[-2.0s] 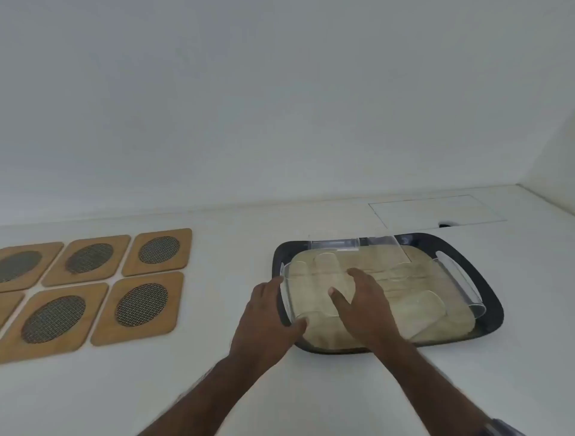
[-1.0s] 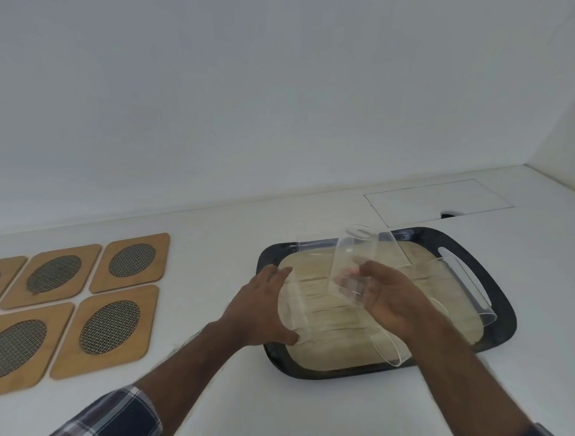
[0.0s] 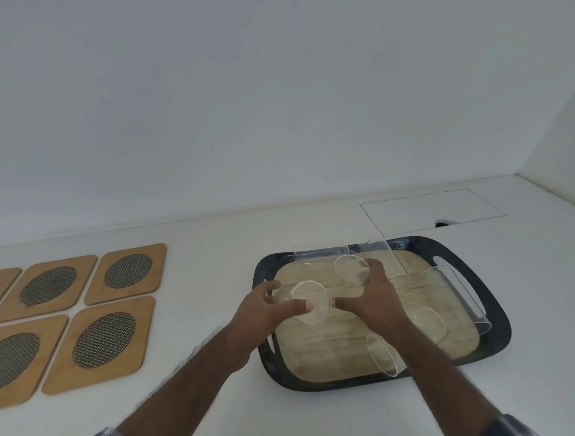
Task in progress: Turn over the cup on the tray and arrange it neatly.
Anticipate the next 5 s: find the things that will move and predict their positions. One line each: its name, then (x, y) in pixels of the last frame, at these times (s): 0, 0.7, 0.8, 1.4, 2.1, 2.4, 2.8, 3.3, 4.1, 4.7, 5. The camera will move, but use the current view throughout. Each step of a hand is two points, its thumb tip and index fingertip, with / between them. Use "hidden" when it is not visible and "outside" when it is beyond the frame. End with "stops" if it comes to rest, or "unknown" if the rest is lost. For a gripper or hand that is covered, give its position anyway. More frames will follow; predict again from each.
clear drinking glass: (301, 301) (306, 292) (306, 292) (304, 291) (303, 285) stops
clear drinking glass: (409, 340) (409, 340) (409, 340) (409, 340) (409, 340) (386, 368) (388, 363) (384, 349) (358, 337) (328, 328) (328, 329)
clear drinking glass: (461, 300) (461, 300) (461, 300) (461, 300) (461, 300) (461, 300) (461, 300) (455, 289) (433, 304) (394, 314) (379, 323)
left hand: (310, 308)/(287, 287) (318, 277)/(295, 289) (316, 275)/(295, 285) (312, 275)/(301, 285) (299, 308)/(281, 305) (343, 344)/(330, 330) (387, 366)/(374, 316) (377, 370)/(359, 320) (354, 374)/(342, 323) (341, 367)/(324, 315) (343, 369)/(326, 315)
right hand: (331, 301)/(357, 262) (329, 292)/(361, 251) (328, 292)/(360, 251) (333, 298)/(366, 254) (378, 321)/(402, 292) (365, 325)/(384, 304) (389, 318)/(383, 306) (446, 306)/(477, 297) (421, 313)/(418, 312) (374, 354)/(388, 307) (365, 364)/(372, 312)

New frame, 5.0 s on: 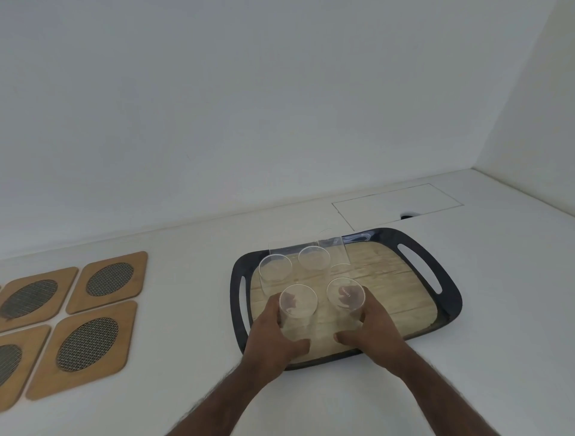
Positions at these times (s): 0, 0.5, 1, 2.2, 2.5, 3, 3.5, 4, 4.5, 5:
clear drinking glass: (293, 249) (293, 249) (293, 249) (300, 249) (293, 229) (278, 235) (285, 236) stops
clear drinking glass: (335, 254) (335, 254) (335, 254) (349, 244) (355, 233) (363, 230) (351, 233) (347, 240) stops
left hand: (313, 346)/(296, 301) (305, 358)/(284, 303) (244, 293)/(245, 273) (297, 263)/(305, 228) (293, 252)/(292, 203) (290, 254)/(277, 223) (296, 255)/(283, 227) (290, 259)/(282, 229) (246, 252)/(239, 232) (245, 331)/(247, 300)
right hand: (334, 341)/(338, 294) (346, 343)/(350, 286) (365, 254)/(363, 261) (346, 256)/(356, 248) (362, 245)/(356, 233) (349, 258)/(367, 231) (342, 264)/(355, 227) (337, 269)/(347, 236) (359, 283)/(367, 252) (360, 332)/(354, 282)

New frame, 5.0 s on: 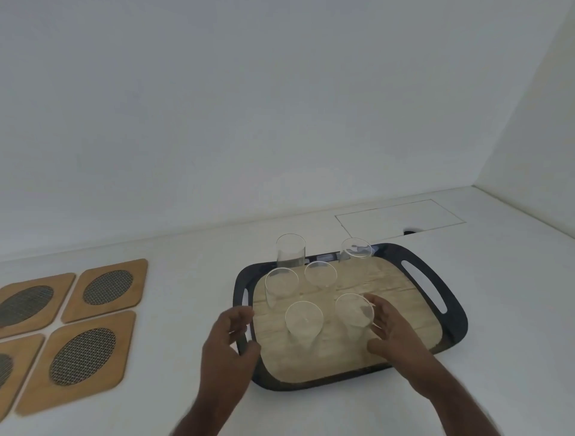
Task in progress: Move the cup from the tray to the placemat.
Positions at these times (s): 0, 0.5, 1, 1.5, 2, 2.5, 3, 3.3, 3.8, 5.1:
clear drinking glass: (304, 327) (300, 330) (303, 330) (259, 340) (143, 355) outside outside outside outside outside
clear drinking glass: (353, 318) (350, 321) (368, 324) (343, 328) (248, 333) (106, 351) outside outside outside outside
left hand: (248, 348)/(252, 316) (305, 363)/(288, 318) (328, 359)/(299, 316) (285, 362)/(253, 319) (176, 383)/(135, 335) outside outside outside outside outside
right hand: (367, 353)/(360, 301) (335, 354)/(343, 313) (347, 356)/(360, 317) (325, 365)/(336, 316) (228, 373)/(241, 323) (64, 409)/(110, 337) outside outside outside outside

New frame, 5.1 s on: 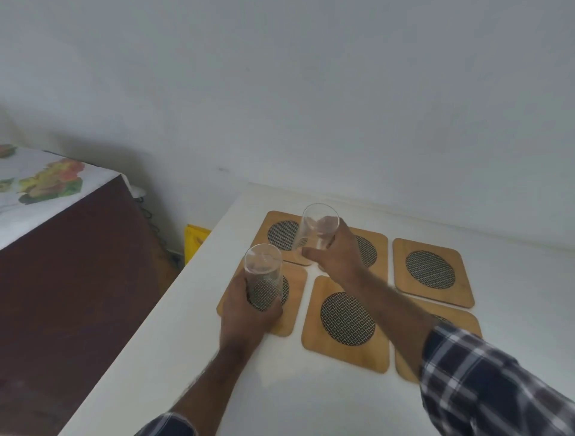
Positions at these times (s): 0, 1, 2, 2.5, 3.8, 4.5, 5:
clear drinking glass: (315, 230) (291, 216) (286, 222) stops
left hand: (288, 299)/(258, 268) (286, 301)/(254, 268) (286, 301)/(252, 269) (283, 317)/(235, 281) outside outside outside
right hand: (296, 251)/(316, 223) (276, 233)/(295, 212) (305, 267)/(340, 235) (382, 303)/(411, 272) outside outside outside

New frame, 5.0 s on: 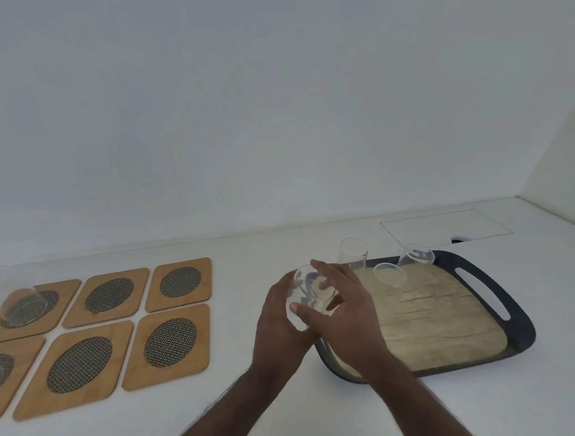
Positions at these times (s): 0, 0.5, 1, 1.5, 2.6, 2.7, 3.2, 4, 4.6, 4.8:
clear drinking glass: (310, 295) (293, 303) (272, 307) (261, 313) (90, 361) (70, 362) (28, 358) (53, 344) (63, 346) (61, 345)
clear drinking glass: (387, 281) (387, 281) (385, 283) (377, 289) (192, 311) (178, 313) (130, 324) (126, 317) (114, 290) (110, 281)
left hand: (328, 319)/(299, 274) (314, 325)/(284, 287) (296, 328)/(267, 294) (282, 331)/(252, 297) (132, 380)/(88, 345) (112, 380)/(70, 343) (69, 369)/(26, 342) (79, 361)/(45, 333) (83, 365)/(57, 339) (82, 366)/(56, 338)
right hand: (293, 307)/(311, 262) (358, 283)/(374, 264) (362, 295)/(389, 268) (359, 305)/(381, 274) (174, 340)/(200, 288) (160, 339)/(185, 289) (108, 348)/(142, 297) (103, 343)/(133, 292) (94, 313)/(117, 269) (91, 302)/(116, 261)

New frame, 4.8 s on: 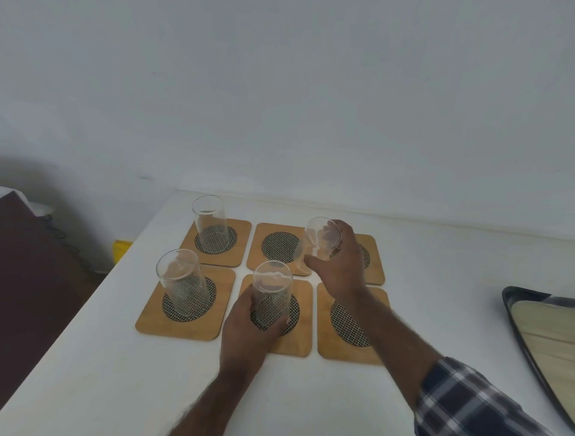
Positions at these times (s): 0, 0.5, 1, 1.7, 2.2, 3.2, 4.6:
clear drinking glass: (318, 243) (294, 227) (284, 228) (283, 229) (283, 229) (283, 229) hidden
left hand: (289, 319)/(265, 283) (291, 319)/(268, 284) (289, 320)/(265, 285) (292, 320)/(266, 287) (287, 328)/(228, 290) outside outside
right hand: (301, 259)/(326, 223) (280, 239)/(302, 209) (271, 238)/(293, 207) (312, 270)/(341, 246) (410, 309)/(440, 281) outside outside

